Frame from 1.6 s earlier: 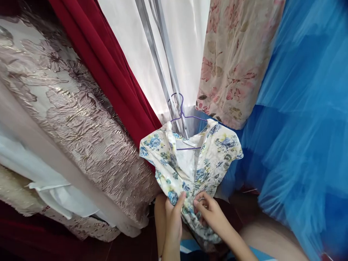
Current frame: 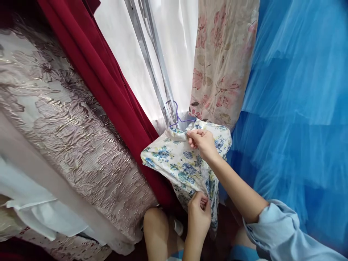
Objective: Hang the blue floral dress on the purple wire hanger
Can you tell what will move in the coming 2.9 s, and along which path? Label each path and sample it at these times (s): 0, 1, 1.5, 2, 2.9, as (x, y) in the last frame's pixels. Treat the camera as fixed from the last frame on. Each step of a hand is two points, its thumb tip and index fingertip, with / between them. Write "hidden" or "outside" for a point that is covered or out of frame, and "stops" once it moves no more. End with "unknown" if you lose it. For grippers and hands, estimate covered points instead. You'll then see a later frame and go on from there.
blue floral dress: (191, 168) (185, 167) (208, 163) (213, 193) (183, 188)
purple wire hanger: (178, 121) (178, 121) (178, 121) (178, 121) (178, 131)
left hand: (206, 202)/(208, 203) (136, 148)/(138, 148) (192, 165)/(194, 167) (195, 176)/(204, 174) (137, 156)/(142, 154)
right hand: (187, 132)/(188, 138) (196, 165)/(199, 168) (196, 189)/(190, 181) (205, 188)/(202, 184) (194, 147)/(194, 148)

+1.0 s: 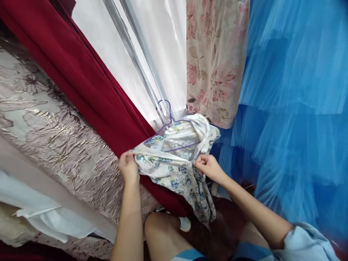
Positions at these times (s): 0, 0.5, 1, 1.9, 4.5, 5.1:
blue floral dress: (184, 168) (207, 163) (212, 194) (183, 189) (173, 189) (172, 192)
left hand: (134, 152)/(135, 152) (189, 166)/(192, 168) (194, 176)/(203, 174) (135, 159)/(141, 158) unknown
right hand: (194, 165)/(198, 168) (196, 190)/(189, 182) (202, 191)/(199, 187) (193, 146)/(193, 147) (201, 204)/(198, 200) (196, 198)/(203, 204)

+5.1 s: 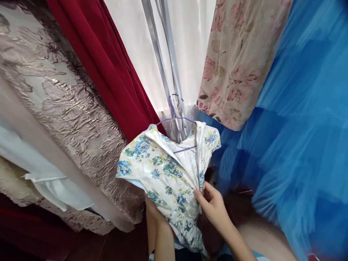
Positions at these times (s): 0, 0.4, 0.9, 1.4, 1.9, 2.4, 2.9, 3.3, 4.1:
blue floral dress: (173, 181) (184, 173) (186, 172) (182, 171) (197, 169) (192, 169) (192, 170) (194, 170) (191, 171)
right hand: (196, 191)/(202, 197) (199, 199)/(200, 198) (204, 199)/(201, 195) (202, 201)/(200, 198) (202, 209)/(202, 207) (203, 207)/(205, 205) (206, 214)/(207, 212) (210, 215)/(209, 212) (209, 205)/(210, 205)

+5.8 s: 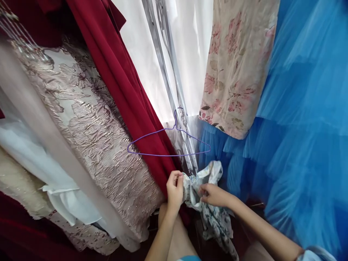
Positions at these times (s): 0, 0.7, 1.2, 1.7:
blue floral dress: (209, 203) (218, 198) (184, 194) (174, 184)
purple wire hanger: (174, 139) (174, 139) (174, 139) (182, 141)
left hand: (182, 176)/(182, 176) (194, 206)/(194, 207) (141, 169)/(145, 166) (152, 142)/(158, 136)
right hand: (202, 200)/(200, 197) (221, 151)/(218, 152) (199, 146)/(200, 149) (196, 156)/(195, 159)

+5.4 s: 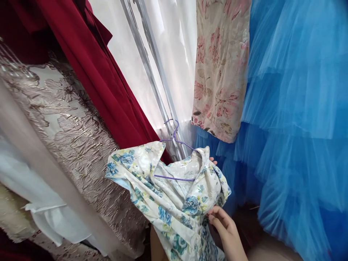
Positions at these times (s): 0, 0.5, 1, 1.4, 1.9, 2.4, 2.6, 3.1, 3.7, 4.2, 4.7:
blue floral dress: (174, 203) (176, 202) (185, 200) (188, 195) (189, 195) (187, 197) (187, 195) (185, 196) (187, 196) (187, 195) (187, 190)
right hand: (209, 214)/(209, 217) (206, 214)/(207, 208) (212, 216)/(218, 223) (216, 219)/(223, 227) (218, 220)/(225, 228) (219, 218)/(223, 221) (218, 214)/(221, 221) (201, 220)/(207, 229) (205, 224)/(210, 232) (202, 222)/(204, 232) (187, 175)/(191, 184)

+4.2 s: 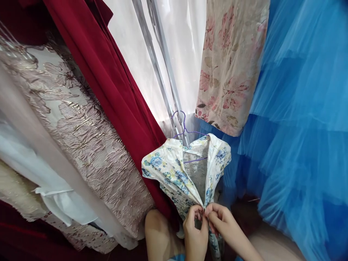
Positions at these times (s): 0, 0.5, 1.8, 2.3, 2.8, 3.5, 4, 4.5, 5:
blue floral dress: (189, 185) (190, 180) (192, 174) (185, 175) (194, 201) (205, 205) (199, 200) (184, 189) (178, 190)
left hand: (204, 213)/(204, 213) (203, 212)/(202, 216) (188, 151)/(188, 155) (135, 151)/(135, 155) (176, 171)/(178, 173) (189, 202)/(192, 200) (167, 197)/(164, 204) (138, 179)/(142, 175) (141, 158)/(143, 157)
right hand: (204, 210)/(206, 220) (191, 166)/(195, 174) (191, 156)/(193, 160) (196, 182)/(199, 185) (198, 200)/(197, 199) (207, 168)/(208, 171) (211, 158)/(214, 159) (208, 154)/(201, 148) (203, 162)/(200, 162)

